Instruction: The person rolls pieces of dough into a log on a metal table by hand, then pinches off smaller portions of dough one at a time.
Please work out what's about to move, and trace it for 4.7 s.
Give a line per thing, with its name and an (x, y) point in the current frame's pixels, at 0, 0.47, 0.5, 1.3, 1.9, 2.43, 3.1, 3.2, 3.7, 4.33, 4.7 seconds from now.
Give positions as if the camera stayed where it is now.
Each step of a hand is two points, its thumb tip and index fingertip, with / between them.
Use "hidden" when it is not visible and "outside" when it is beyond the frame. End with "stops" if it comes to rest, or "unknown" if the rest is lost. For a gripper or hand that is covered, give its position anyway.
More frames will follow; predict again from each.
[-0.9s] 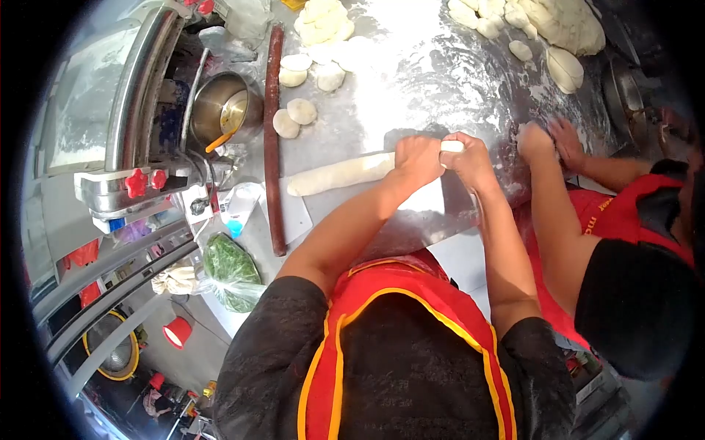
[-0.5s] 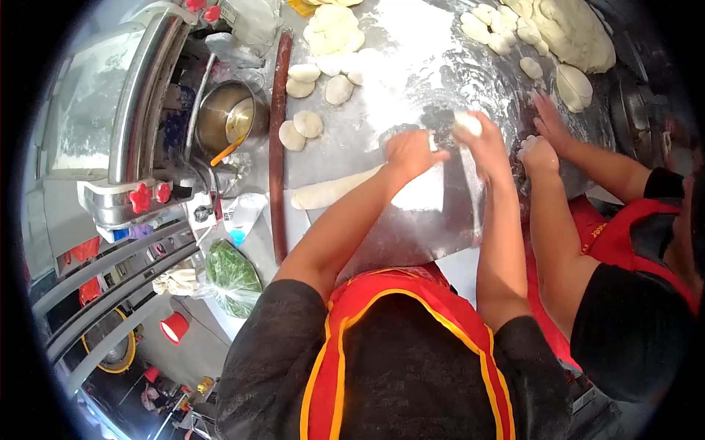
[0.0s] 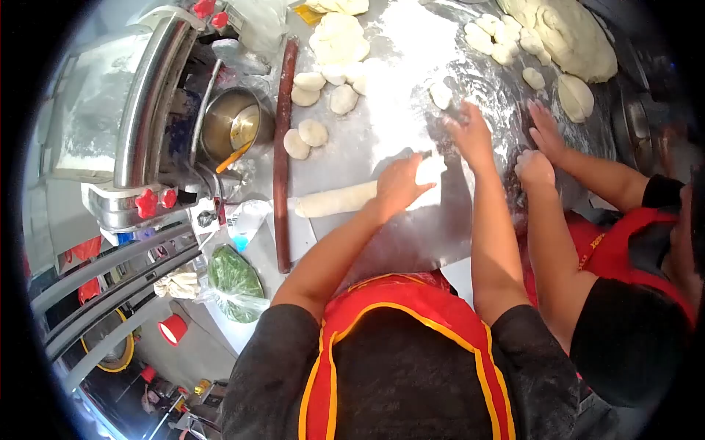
long dough log: (361, 195) (365, 196) (365, 197) (354, 196) (352, 200) (352, 198) (344, 197) (342, 198) (347, 201) (331, 202) (340, 203)
small dough piece: hidden hidden hidden hidden hidden (426, 185) (416, 109) stops
small dough piece: hidden hidden hidden hidden hidden hidden hidden hidden (411, 186) (430, 136) (429, 137)
left hand: (432, 187)/(418, 162) (434, 198)/(424, 177) (434, 198)/(424, 178) (428, 190)/(409, 160) (416, 201)/(402, 175) (412, 187)/(402, 185) (400, 194)/(386, 172) (401, 196)/(387, 174) (397, 198)/(393, 196) (384, 201)/(367, 176) (390, 200)/(378, 184)
right hand: (443, 123)/(455, 106) (425, 192)/(429, 175) (425, 192)/(428, 176) (451, 135)/(458, 121) (407, 192)/(408, 174) (417, 197)/(414, 182) (405, 139)/(416, 120) (392, 180)/(396, 159) (400, 197)/(398, 187) (424, 148)/(440, 127) (381, 200)/(382, 183)

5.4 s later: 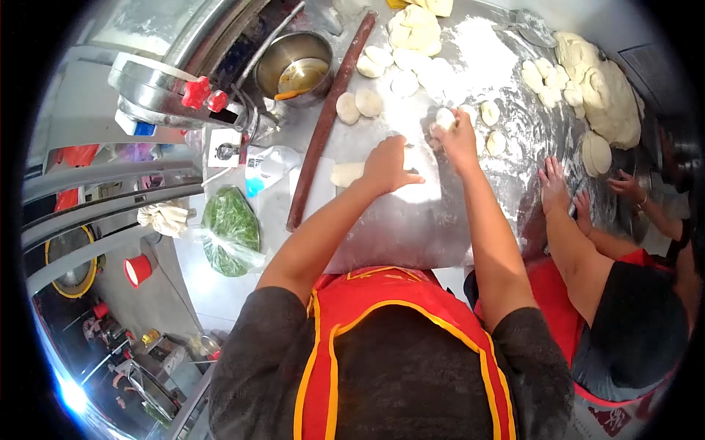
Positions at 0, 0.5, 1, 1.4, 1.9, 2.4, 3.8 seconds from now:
long dough log: (361, 174) (381, 173) (370, 179) (363, 177) (374, 175) (357, 179) (362, 171)
small dough piece: hidden hidden (429, 181) (447, 145) stops
small dough piece: hidden hidden hidden hidden hidden (405, 178) (409, 126)
left hand: (418, 176)/(400, 146) (419, 187)/(408, 164) (411, 188)/(406, 184) (402, 184)/(389, 152) (400, 187)/(391, 166) (396, 181)/(386, 176) (385, 183)/(371, 177)
right hand: (435, 129)/(445, 116) (414, 173)/(417, 157) (416, 187)/(417, 175) (443, 151)/(454, 136) (391, 184)/(394, 164) (397, 185)/(395, 175) (401, 193)/(400, 177)

